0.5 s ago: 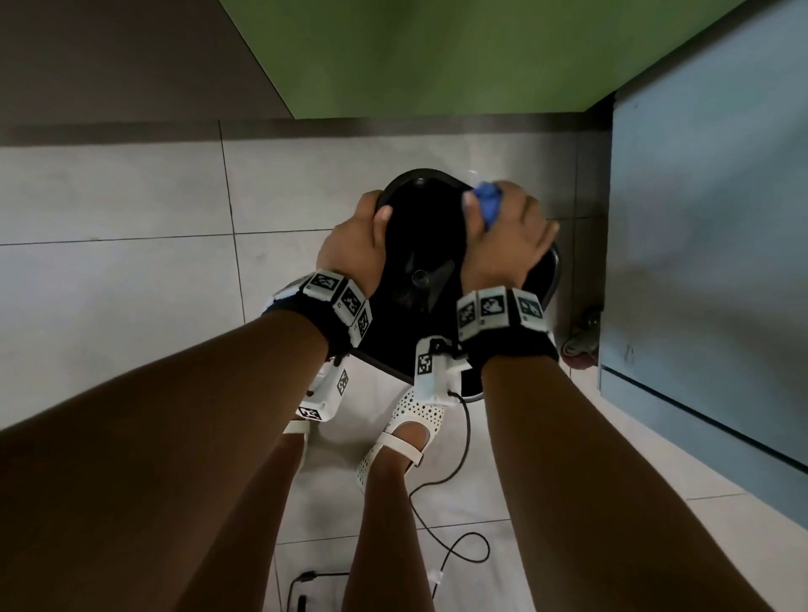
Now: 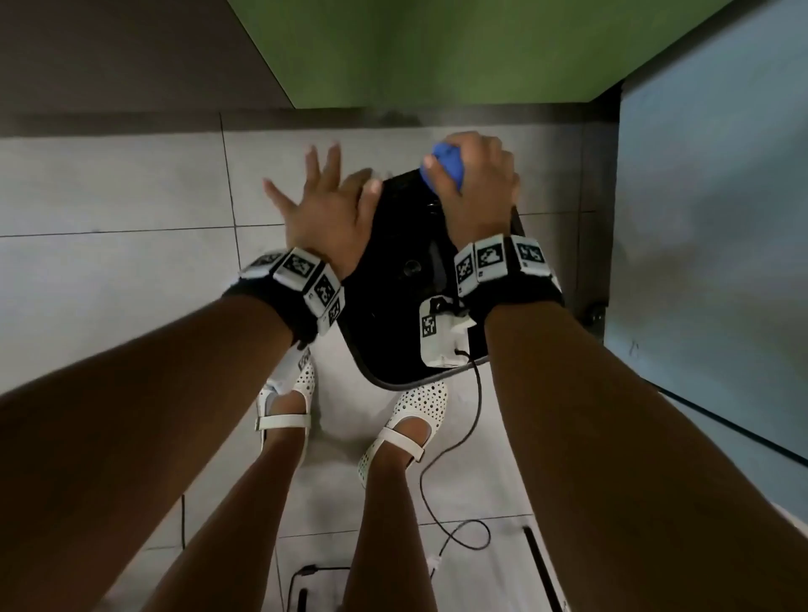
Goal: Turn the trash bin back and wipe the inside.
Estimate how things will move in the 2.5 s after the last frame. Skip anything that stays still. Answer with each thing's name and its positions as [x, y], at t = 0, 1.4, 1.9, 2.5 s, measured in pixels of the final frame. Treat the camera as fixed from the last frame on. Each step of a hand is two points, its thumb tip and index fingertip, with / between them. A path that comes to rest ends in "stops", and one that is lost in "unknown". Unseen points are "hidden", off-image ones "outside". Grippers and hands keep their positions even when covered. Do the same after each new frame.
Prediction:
black trash bin: [417, 275] [442, 274] [435, 274] [428, 273]
blue cloth: [444, 165] [445, 171] [412, 182] [488, 193]
left hand: [370, 182]/[364, 160] [389, 206]/[384, 193] [383, 171]/[392, 163] [365, 172]/[375, 172]
right hand: [426, 153]/[443, 149] [434, 164]/[455, 149] [396, 168]/[408, 157] [474, 184]/[487, 173]

